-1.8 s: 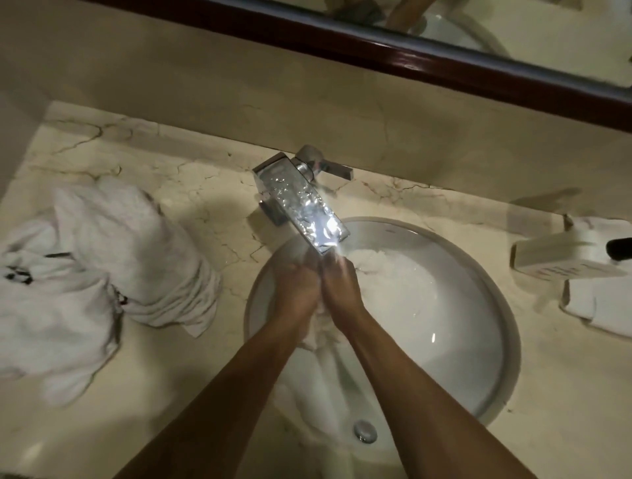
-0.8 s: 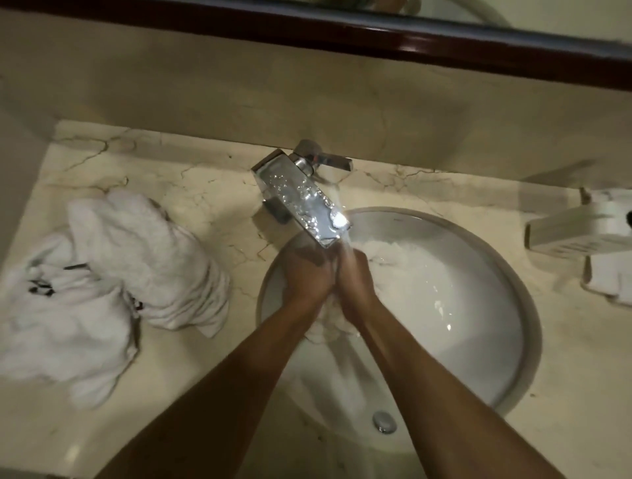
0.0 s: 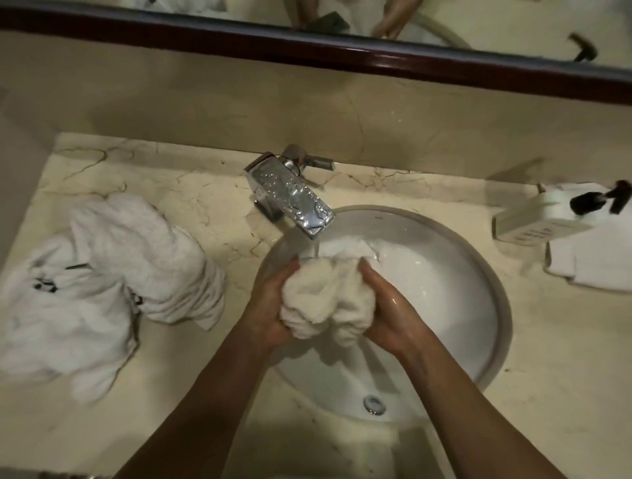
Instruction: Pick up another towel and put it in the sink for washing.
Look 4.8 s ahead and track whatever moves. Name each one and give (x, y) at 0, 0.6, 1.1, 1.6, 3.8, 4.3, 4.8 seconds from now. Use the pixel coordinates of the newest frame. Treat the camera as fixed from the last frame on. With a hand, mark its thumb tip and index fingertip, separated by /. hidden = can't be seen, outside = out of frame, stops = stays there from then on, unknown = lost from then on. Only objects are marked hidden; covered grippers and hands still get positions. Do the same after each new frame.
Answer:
wet white towel: (329, 294) (329, 289) (314, 295) (328, 293) hidden (318, 298) (326, 300)
left hand: (305, 255)/(326, 279) (324, 259)/(336, 269) unknown
right hand: (353, 261)/(327, 277) (333, 252)/(327, 261) (306, 240)/(298, 254) (325, 248)/(313, 262) unknown

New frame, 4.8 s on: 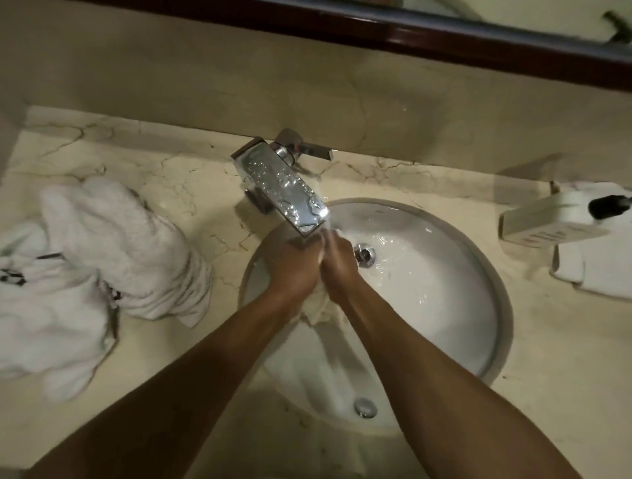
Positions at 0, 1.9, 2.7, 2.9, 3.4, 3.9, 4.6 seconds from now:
wet white towel: (319, 298) (315, 303) (320, 312) (320, 309) (307, 309) (312, 288) (358, 340)
left hand: (311, 240)/(310, 243) (305, 245)/(308, 258) (277, 280)/(271, 273) (294, 268)/(289, 253) (292, 238)/(301, 247) (313, 241)/(323, 254) (352, 282)/(364, 286)
right hand: (321, 231)/(303, 246) (313, 242)/(299, 251) (334, 305)/(331, 310) (346, 275)/(329, 278) (298, 242)/(287, 255) (306, 243)/(293, 248) (347, 308)/(363, 288)

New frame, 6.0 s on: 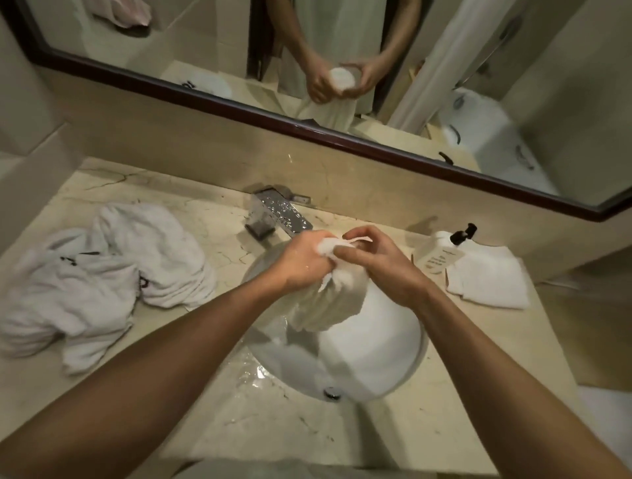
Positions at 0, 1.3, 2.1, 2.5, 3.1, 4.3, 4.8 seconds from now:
wet white towel: (334, 288) (337, 275) (326, 264) (298, 282) (357, 292) (311, 302) (310, 303)
left hand: (338, 260)/(344, 247) (345, 295)/(344, 258) (337, 244)/(345, 248) (280, 251)/(296, 257) (353, 295)/(340, 258) (288, 265)/(305, 278) (301, 291)/(317, 299)
right hand: (331, 256)/(344, 240) (342, 271)/(335, 252) (298, 329)/(327, 271) (315, 308)/(309, 293) (352, 277)/(337, 278) (283, 302)/(279, 318) unknown

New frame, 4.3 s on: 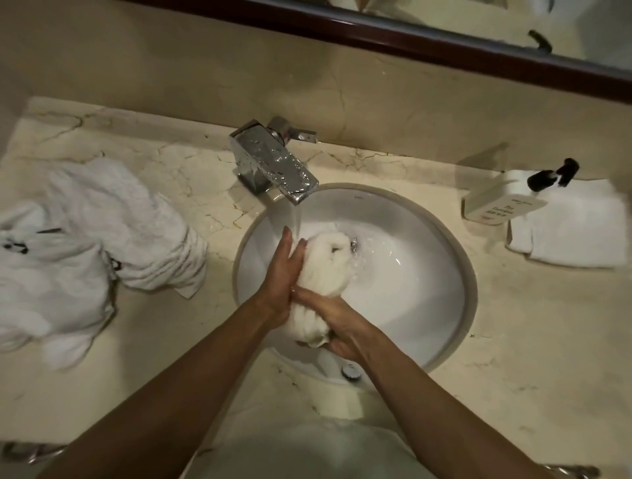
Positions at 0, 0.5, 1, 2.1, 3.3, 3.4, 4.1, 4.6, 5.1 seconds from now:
wet white towel: (322, 278) (322, 276) (319, 275) (324, 263) (320, 259) (324, 258) (315, 252) (305, 252) (321, 279)
left hand: (291, 232)/(316, 242) (310, 262)/(331, 272) (315, 228)/(314, 240) (300, 241)/(298, 243) (328, 258)/(301, 241) (340, 271)/(306, 234) (296, 241)/(319, 243) (314, 245)/(312, 256) (306, 269)/(299, 279)

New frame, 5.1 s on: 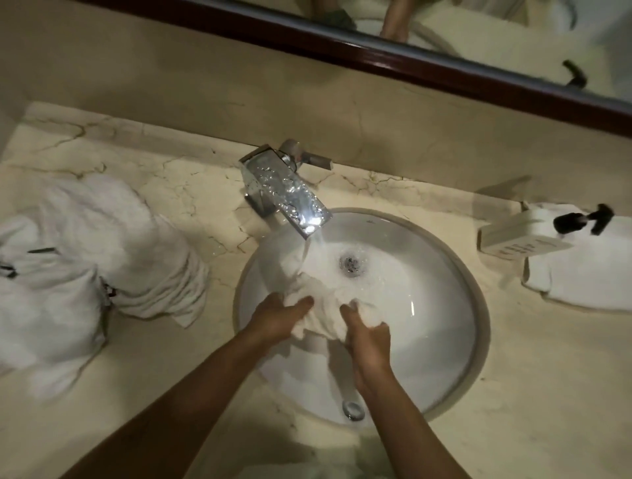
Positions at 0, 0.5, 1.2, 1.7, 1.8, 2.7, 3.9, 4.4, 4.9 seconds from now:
wet white towel: (326, 309) (313, 314) (313, 289) (317, 284) (315, 279) (328, 288) (321, 276) (307, 291) (311, 295)
left hand: (311, 297)/(303, 306) (321, 242)/(316, 257) (310, 252)/(294, 244) (307, 254)/(280, 243) (311, 247)/(292, 239) (276, 282)/(278, 276) (296, 250)/(304, 255) (278, 236)/(292, 250) (296, 232)/(307, 245)
right hand: (337, 301)/(346, 311) (323, 334)/(331, 354) (304, 238)/(308, 257) (326, 250)/(330, 260) (333, 235)/(334, 244) (381, 273)/(387, 261) (346, 242)/(324, 252) (284, 238)/(279, 250) (298, 239)/(289, 246)

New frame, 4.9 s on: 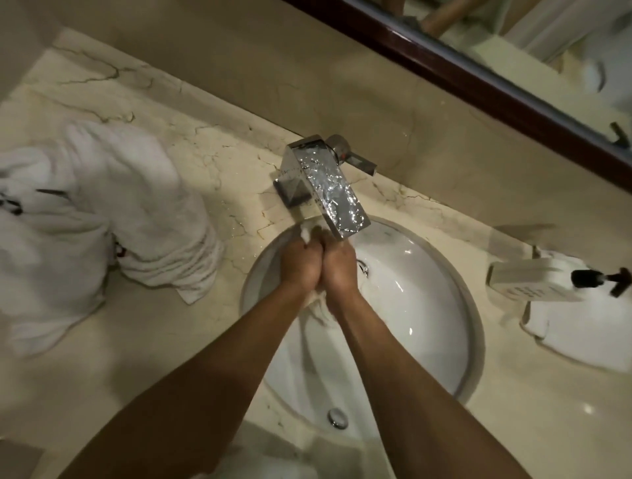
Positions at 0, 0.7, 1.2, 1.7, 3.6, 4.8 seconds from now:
wet white towel: (320, 296) (314, 298) (325, 296) (331, 307) (336, 295) (330, 295)
left hand: (318, 230)/(326, 245) (320, 240)/(327, 256) (318, 240)/(321, 252) (318, 296)/(324, 305) (298, 294)/(300, 285) (321, 256)/(325, 272)
right hand: (319, 237)/(309, 242) (323, 256)/(313, 257) (328, 245)/(319, 248) (342, 297)/(323, 303) (368, 285)/(347, 277) (334, 243)/(319, 251)

